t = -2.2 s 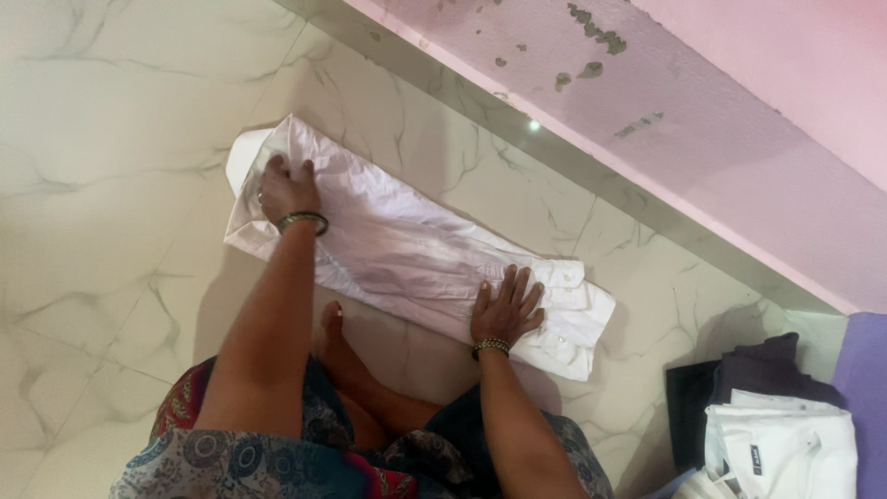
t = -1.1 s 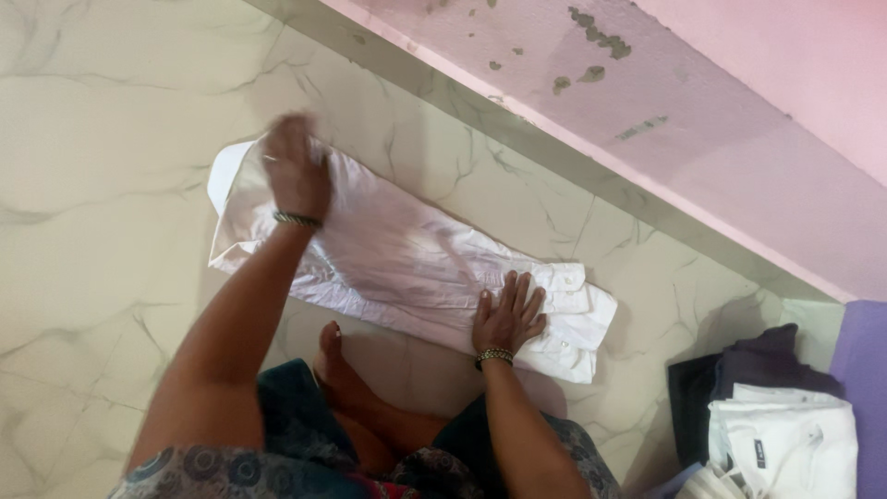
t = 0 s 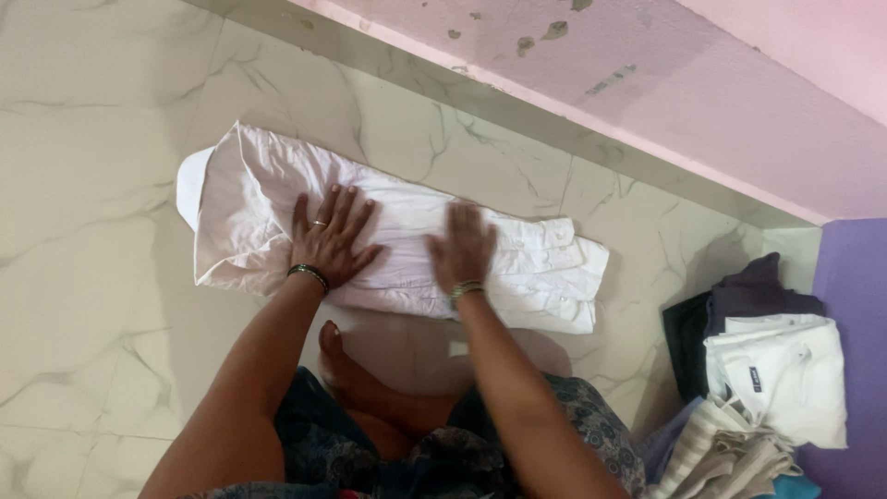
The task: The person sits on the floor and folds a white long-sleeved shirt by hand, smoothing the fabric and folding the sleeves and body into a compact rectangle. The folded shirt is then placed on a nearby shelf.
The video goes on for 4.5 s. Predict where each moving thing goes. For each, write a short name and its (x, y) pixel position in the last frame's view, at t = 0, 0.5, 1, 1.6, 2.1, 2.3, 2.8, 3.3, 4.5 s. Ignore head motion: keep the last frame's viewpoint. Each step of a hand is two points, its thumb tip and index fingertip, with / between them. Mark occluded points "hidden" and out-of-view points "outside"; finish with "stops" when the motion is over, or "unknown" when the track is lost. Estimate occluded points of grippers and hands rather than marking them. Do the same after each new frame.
left hand: (379, 247)/(368, 202) (383, 245)/(372, 199) (384, 246)/(373, 198) (384, 244)/(376, 196) (383, 245)/(376, 199) (382, 245)/(375, 197) (382, 245)/(373, 197) (381, 241)/(375, 193) (297, 249)/(287, 207)
right hand: (424, 234)/(454, 202) (570, 251)/(585, 253) (592, 271)/(598, 272) (501, 257)/(532, 234) (579, 252)/(606, 238) (548, 240)/(586, 227) (479, 256)/(507, 229) (494, 257)/(519, 233) (495, 255)/(520, 231)

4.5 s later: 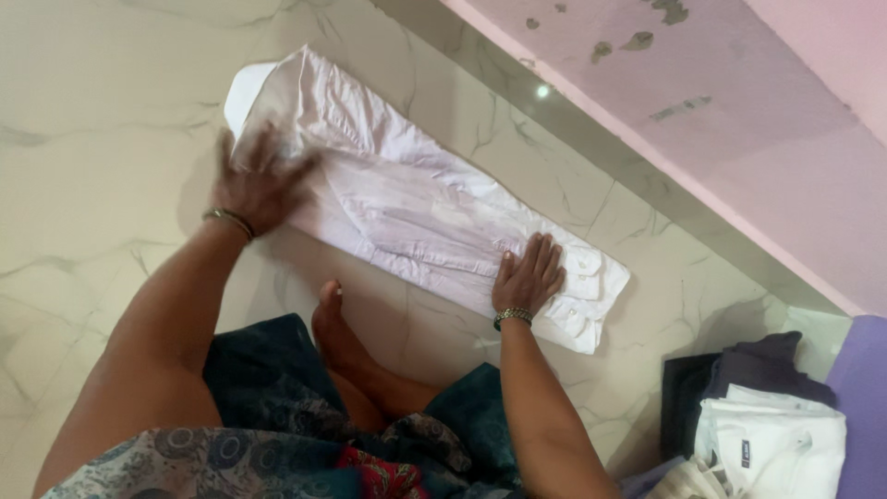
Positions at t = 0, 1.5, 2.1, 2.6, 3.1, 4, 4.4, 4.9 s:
left hand: (310, 203)/(310, 159) (257, 159)/(257, 152) (398, 204)/(401, 161) (354, 132)/(338, 89) (413, 152)/(410, 107) (408, 210)/(410, 164) stops
right hand: (508, 255)/(538, 235) (508, 254)/(538, 235) (508, 254)/(539, 234) (509, 256)/(539, 237) (508, 257)/(539, 236) (491, 237)/(526, 216) (448, 200)/(477, 173) (502, 231)/(532, 204)

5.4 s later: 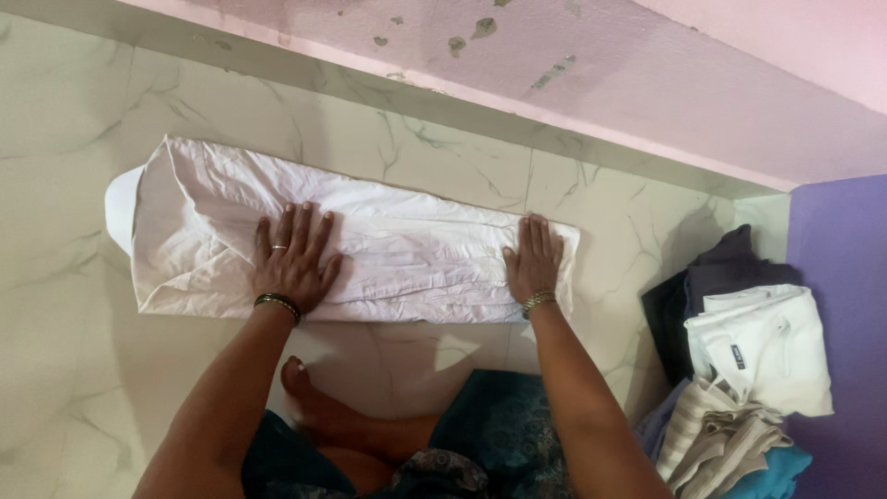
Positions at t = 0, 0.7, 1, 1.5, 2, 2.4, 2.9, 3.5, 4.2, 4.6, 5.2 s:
white long-sleeved shirt: (349, 245) (349, 245) (349, 245) (362, 248) (390, 256) (389, 261) (275, 253) (280, 243) (355, 224) (359, 223) (354, 266)
left hand: (339, 256)/(326, 211) (340, 254)/(327, 209) (338, 253)/(325, 209) (338, 254)/(325, 212) (359, 347)/(353, 293) (281, 255)/(288, 230) (97, 271)/(96, 250) (75, 281)/(63, 261) (76, 278)/(80, 255) (102, 272)/(106, 248) (139, 265)/(143, 240)
right hand: (516, 242)/(534, 215) (537, 247)/(573, 228) (534, 246)/(587, 247) (532, 272)/(558, 276) (568, 265)/(617, 259) (560, 251)/(583, 226) (250, 248)/(264, 195) (335, 273)/(363, 232) (334, 242)/(361, 197) (279, 282)/(299, 214) (283, 271)/(290, 235)

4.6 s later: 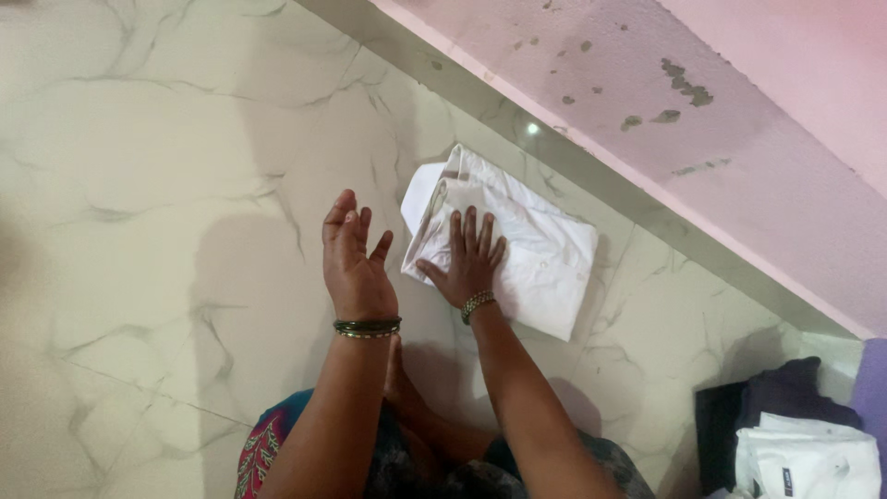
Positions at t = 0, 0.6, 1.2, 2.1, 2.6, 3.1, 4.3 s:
white long-sleeved shirt: (503, 240) (500, 279) (489, 274) (491, 263) (490, 262) stops
left hand: (352, 218)/(348, 197) (372, 221)/(372, 199) (375, 224)/(375, 202) (431, 243)/(423, 235) (412, 236)/(423, 234) (411, 234)/(427, 230) (468, 300)/(475, 253)
right hand: (417, 265)/(459, 214) (441, 261)/(458, 233) (476, 241)/(475, 231) (445, 242)/(457, 213) (435, 242)/(424, 231) (431, 240)/(428, 239) (516, 234)/(536, 209)

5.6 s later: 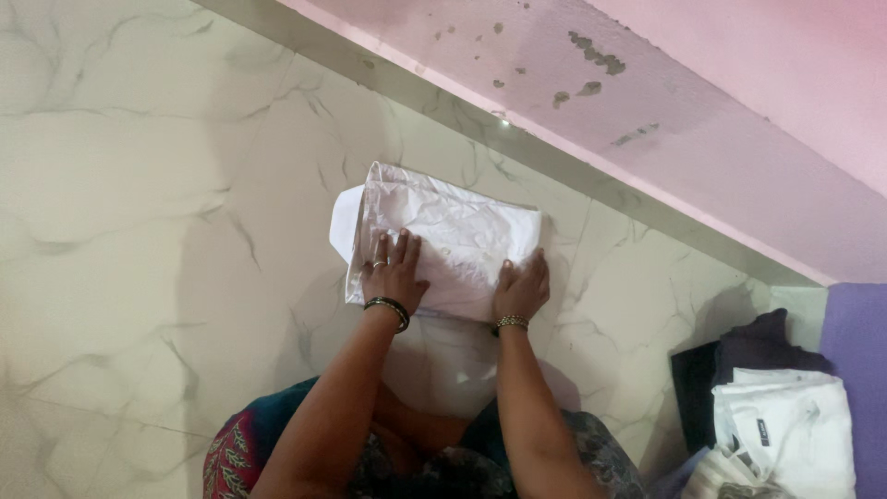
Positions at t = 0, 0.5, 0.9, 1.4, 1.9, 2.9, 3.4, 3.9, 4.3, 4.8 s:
white long-sleeved shirt: (441, 245) (429, 247) (441, 263) (450, 266) (466, 278) (414, 254) stops
left hand: (425, 286)/(414, 237) (449, 269)/(419, 228) (463, 282)/(449, 247) (457, 287)/(457, 257) (480, 268)/(478, 231) (409, 247)/(411, 234) (381, 227)/(389, 225) (372, 231)/(389, 222) (365, 226)/(385, 220) (362, 225)/(379, 225)
right hand: (507, 264)/(540, 249) (506, 285)/(515, 291) (488, 285)/(496, 272) (500, 285)/(504, 269) (534, 303)/(535, 289) (372, 279)/(377, 260) (418, 266)/(418, 243) (392, 234)/(393, 198) (384, 244)/(388, 209) (397, 322)/(395, 285)

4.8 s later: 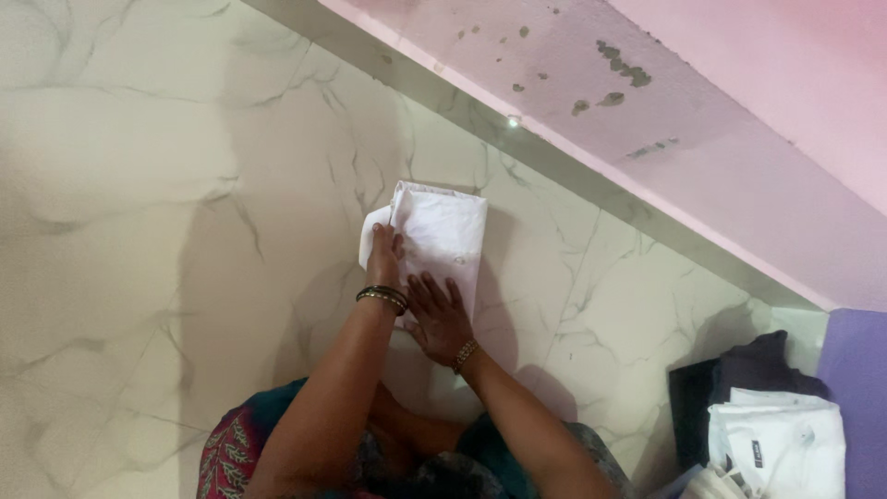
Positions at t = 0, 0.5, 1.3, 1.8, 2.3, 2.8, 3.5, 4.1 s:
white long-sleeved shirt: (432, 254) (430, 255) (428, 244) (428, 245) (446, 250) (441, 268) (455, 259) (477, 254)
left hand: (376, 223)/(392, 224) (379, 225)/(390, 224) (377, 228)/(352, 234) (381, 239)/(359, 243) (387, 227)/(405, 236) (395, 214)/(425, 208) (393, 226)/(398, 216) (417, 239)/(421, 231)
right hand: (406, 322)/(406, 285) (420, 320)/(424, 282) (403, 290)/(441, 247) (406, 285)/(442, 245) (413, 280)/(430, 235) (490, 264)/(482, 226) (451, 250)/(468, 217) (467, 271)/(468, 244)

